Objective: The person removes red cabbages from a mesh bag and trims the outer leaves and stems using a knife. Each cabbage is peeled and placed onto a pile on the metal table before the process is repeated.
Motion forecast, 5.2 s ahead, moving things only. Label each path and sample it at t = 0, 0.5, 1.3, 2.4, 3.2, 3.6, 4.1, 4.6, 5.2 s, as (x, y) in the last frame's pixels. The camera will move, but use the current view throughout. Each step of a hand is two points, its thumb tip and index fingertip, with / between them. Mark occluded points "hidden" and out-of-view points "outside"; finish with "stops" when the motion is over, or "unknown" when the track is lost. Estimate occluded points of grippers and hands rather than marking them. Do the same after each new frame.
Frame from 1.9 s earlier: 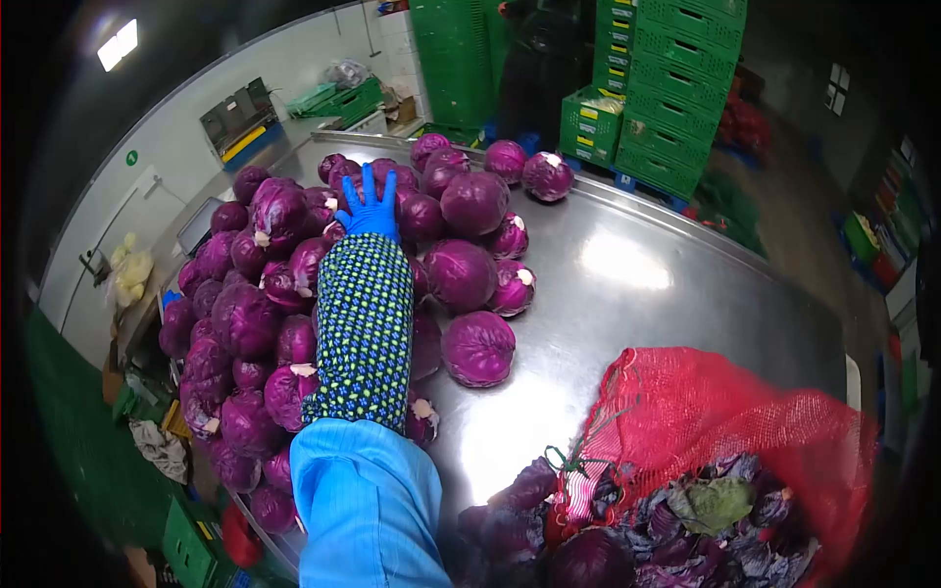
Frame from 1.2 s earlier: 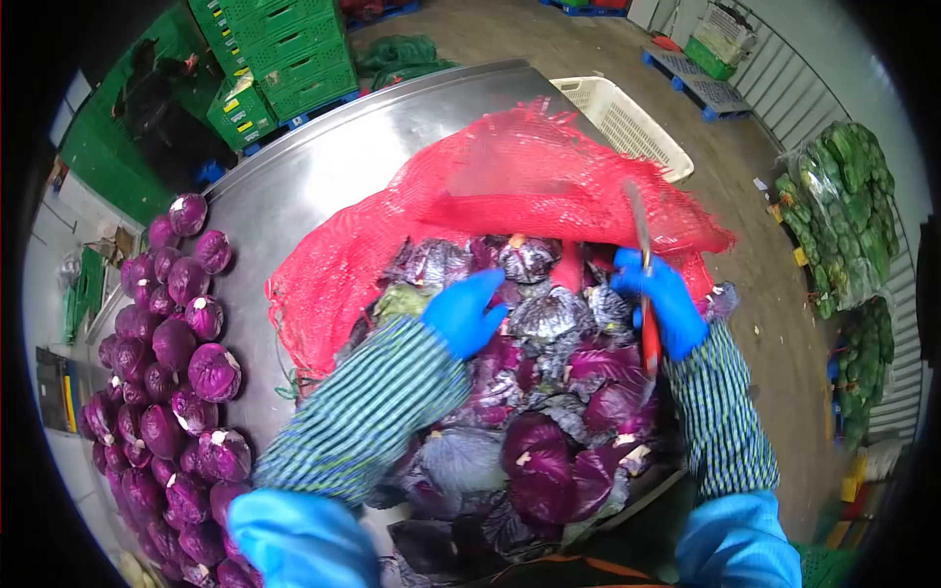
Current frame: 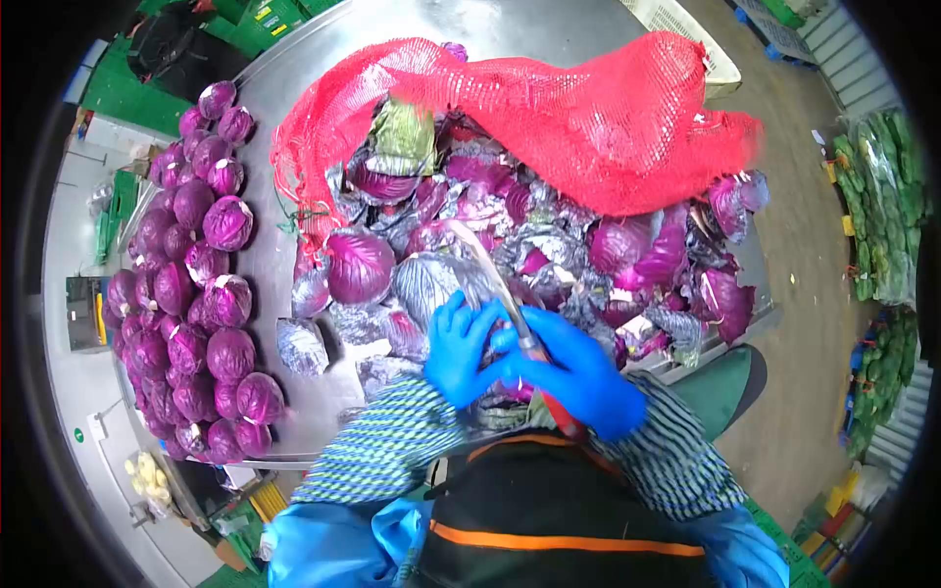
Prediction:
curved knife with red handle: (518, 323) (514, 330) (543, 334) (572, 295) (597, 345) (541, 331) (594, 320) (529, 394) (489, 341)
red cabbage: (448, 301) (461, 305) (468, 342) (528, 335) (503, 369) (505, 365) (484, 384) (434, 366) (431, 364)
gray-purple cabbage leaf: hidden hidden (504, 208) (540, 114) stops
left hand: (499, 361)/(505, 310) (492, 342)/(442, 281) (468, 399)/(444, 296) (554, 362)/(515, 302) (524, 410)/(510, 332) (526, 402)/(499, 332) (489, 436)/(459, 339) (461, 431)/(387, 314) (447, 412)/(377, 319)
right hand: (531, 352)/(527, 303) (519, 353)/(525, 322) (547, 361)/(542, 319) (589, 319)/(587, 293) (578, 361)/(582, 329) (549, 349)/(546, 332) (555, 338)/(558, 330) (485, 399)/(497, 347) (476, 388)/(498, 357)

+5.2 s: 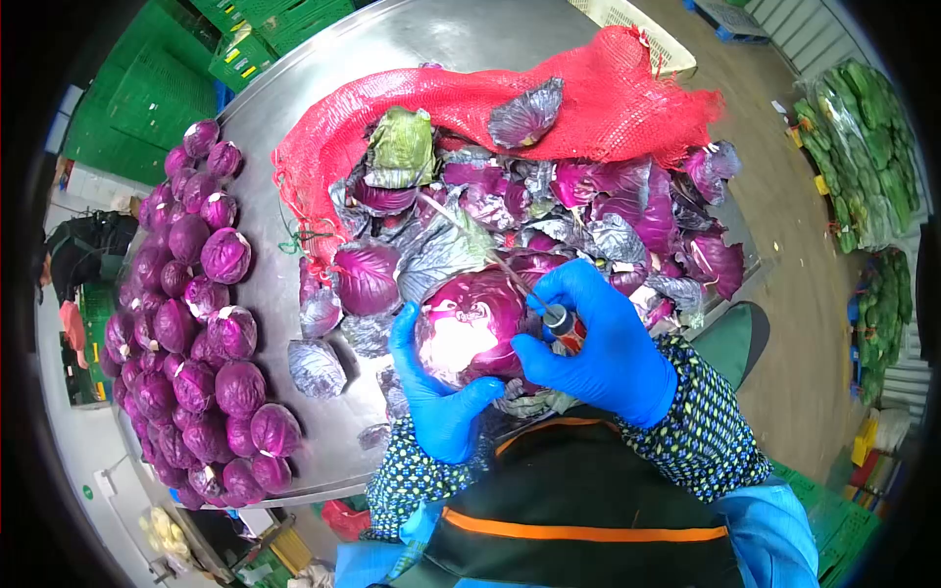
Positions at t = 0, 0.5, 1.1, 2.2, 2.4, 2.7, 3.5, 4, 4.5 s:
curved knife with red handle: (529, 294) (664, 267) (535, 351) (563, 314) (594, 307) (656, 276) (519, 374) (527, 359) (569, 295)
red cabbage: (473, 331) (490, 369) (496, 361) (481, 367) (463, 362) (445, 364) (480, 358) (489, 373) (519, 404)
left hand: (493, 380)/(410, 303) (476, 360)/(482, 321) (534, 388)/(455, 318) (526, 406)/(455, 365) (437, 376)/(440, 330) (429, 350)/(462, 324) (523, 393)/(441, 329) (531, 410)/(454, 341) (542, 459)/(485, 368)
right hand: (523, 343)/(540, 306) (639, 244)/(626, 241) (589, 380)/(559, 348) (539, 359)/(541, 326) (574, 337)/(569, 318) (633, 256)/(634, 234) (556, 396)/(533, 356) (584, 382)/(537, 360) (548, 326)/(553, 310)

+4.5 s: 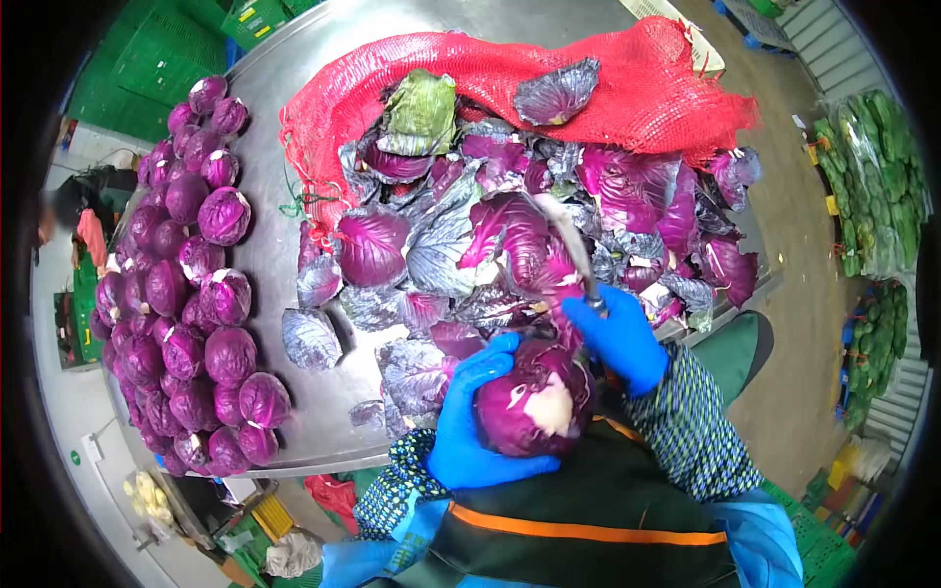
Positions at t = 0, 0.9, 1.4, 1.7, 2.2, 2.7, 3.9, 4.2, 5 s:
curved knife with red handle: (588, 287) (615, 295) (539, 293) (594, 267) (611, 312) (534, 336) (567, 303) (639, 268) (585, 280)
red cabbage: (532, 400) (468, 350) (484, 341) (451, 318) (503, 353) (509, 356) (501, 354) (512, 384) (505, 378)
left hand: (549, 458)/(500, 359) (460, 371)/(424, 322) (394, 317)/(464, 287) (406, 309)/(475, 286) (534, 400)/(467, 299) (544, 385)/(482, 316) (522, 403)/(443, 333) (507, 442)/(459, 317) (540, 418)/(462, 325)
right hand: (564, 317)/(569, 300) (571, 326)/(568, 300) (517, 361)/(522, 272) (575, 296)/(573, 273) (583, 355)/(578, 300) (586, 381)/(555, 345) (549, 368)/(562, 304) (597, 289)/(600, 258) (570, 327)/(570, 265)

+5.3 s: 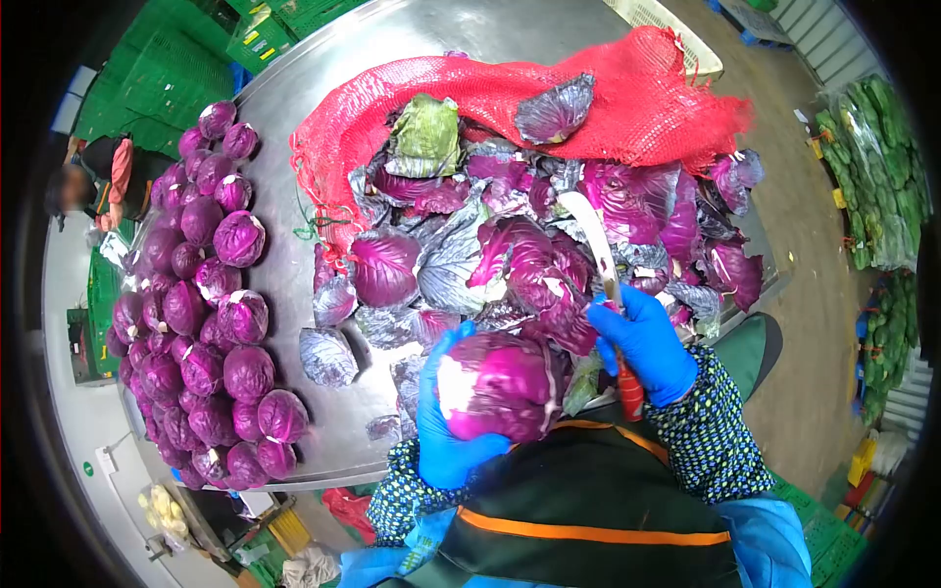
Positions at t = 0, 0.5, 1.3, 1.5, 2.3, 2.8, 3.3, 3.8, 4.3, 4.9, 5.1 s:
curved knife with red handle: (613, 301) (573, 342) (533, 310) (570, 338) (637, 252) (736, 1) (709, 140) (656, 273) (578, 290) (601, 298) (570, 306)
red mesh bag: (493, 96) (493, 96) (493, 96) (493, 96) (493, 96) (553, 51) (512, 53) stops
red cabbage: (500, 388) (486, 375) (435, 345) (413, 332) hidden hidden hidden hidden hidden hidden hidden
red cabbage: hidden hidden hidden hidden hidden (655, 104) (664, 101) (537, 274) (537, 279) (526, 291) (513, 337)
left hand: (515, 443)/(453, 333) (507, 424)/(421, 329) (383, 359)/(421, 314) (364, 341)/(419, 300) (140, 250)/(147, 234) (505, 47)/(510, 13) (668, 130)/(634, 94) (543, 325)/(518, 251) (553, 310)/(505, 249) (542, 316)/(503, 251) (495, 333)/(483, 305)
right hand: (585, 320)/(586, 314) (548, 381)/(534, 353) (524, 372)/(513, 331) (556, 436)/(520, 391) (606, 266)/(600, 263) outside (703, 134)/(690, 135) (641, 294)/(640, 249) (579, 307)/(589, 301) (576, 320)/(577, 284) (553, 348)/(559, 302)

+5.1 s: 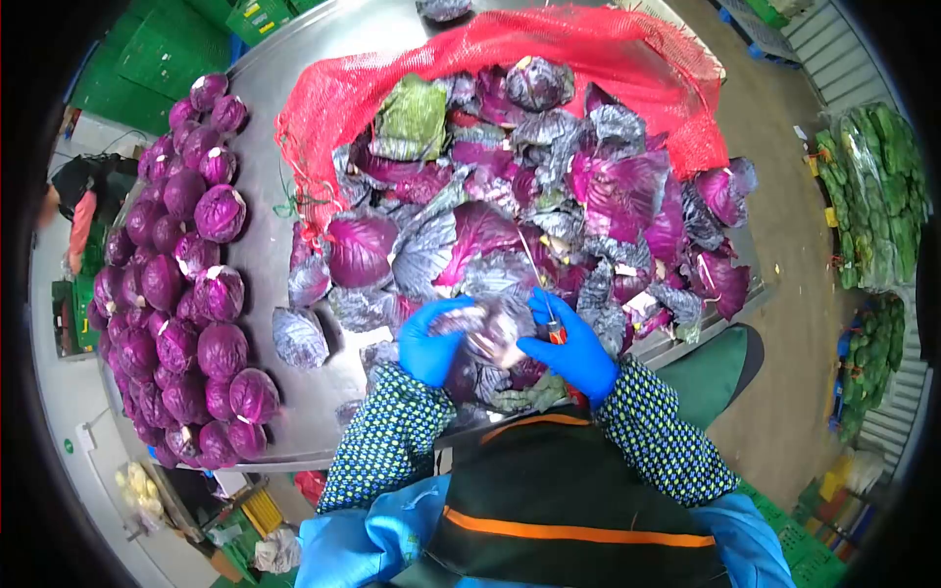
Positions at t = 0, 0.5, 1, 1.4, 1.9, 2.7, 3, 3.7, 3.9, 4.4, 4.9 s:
curved knife with red handle: (547, 301) (581, 332) (560, 233) (631, 265) (609, 310) (562, 292) (591, 321) (588, 326) (593, 334) (556, 276) (522, 327)
red cabbage: (485, 329) (514, 283) (521, 268) (477, 296) (512, 313) (508, 353) (530, 342) (532, 362) (535, 374) (514, 341) (508, 336)
left hand: (467, 324)/(458, 294) (524, 329)/(490, 259) (541, 294)/(498, 241) (445, 342)/(434, 282) (524, 347)/(486, 279) (522, 385)/(467, 306) (550, 382)/(516, 297) (515, 401)/(534, 356) (479, 328)/(482, 315) (510, 399)/(520, 299) (530, 365)/(483, 298)
right hand: (526, 343)/(536, 296) (562, 341)/(560, 309) (557, 246)/(562, 254) (615, 243)/(596, 227) (592, 323)/(590, 292) (556, 278)/(546, 280) (553, 362)/(556, 285) (544, 393)/(552, 312) (571, 372)/(552, 325) (553, 294)/(540, 299) (553, 366)/(538, 332)

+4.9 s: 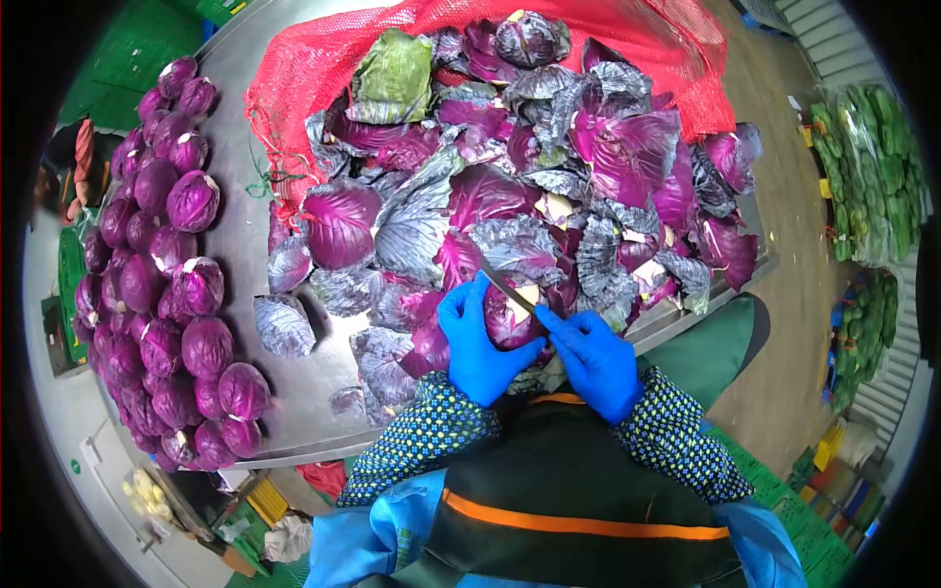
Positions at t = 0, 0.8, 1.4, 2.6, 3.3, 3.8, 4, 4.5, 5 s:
curved knife with red handle: (526, 303) (587, 298) (603, 316) (663, 218) (520, 360) (671, 248) (678, 267) (659, 220) (495, 314)
red cabbage: (510, 313) (515, 329) (537, 367) (509, 367) (496, 357) (508, 358) (473, 338) (445, 332) (454, 342)
left hand: (535, 344)/(481, 272) (545, 383)/(462, 304) (519, 392)/(513, 336) (546, 430)/(463, 299) (537, 403)/(442, 286) (543, 412)/(449, 284) (463, 401)/(427, 286) (374, 383)/(401, 311) (404, 375)/(445, 290)
right hand: (561, 345)/(545, 309) (582, 307)/(567, 262) (584, 353)/(561, 327) (596, 272)/(599, 222) (553, 385)/(546, 335) (595, 303)/(597, 279) (638, 277)/(623, 272) (605, 231)/(598, 237) (522, 362)/(498, 292)

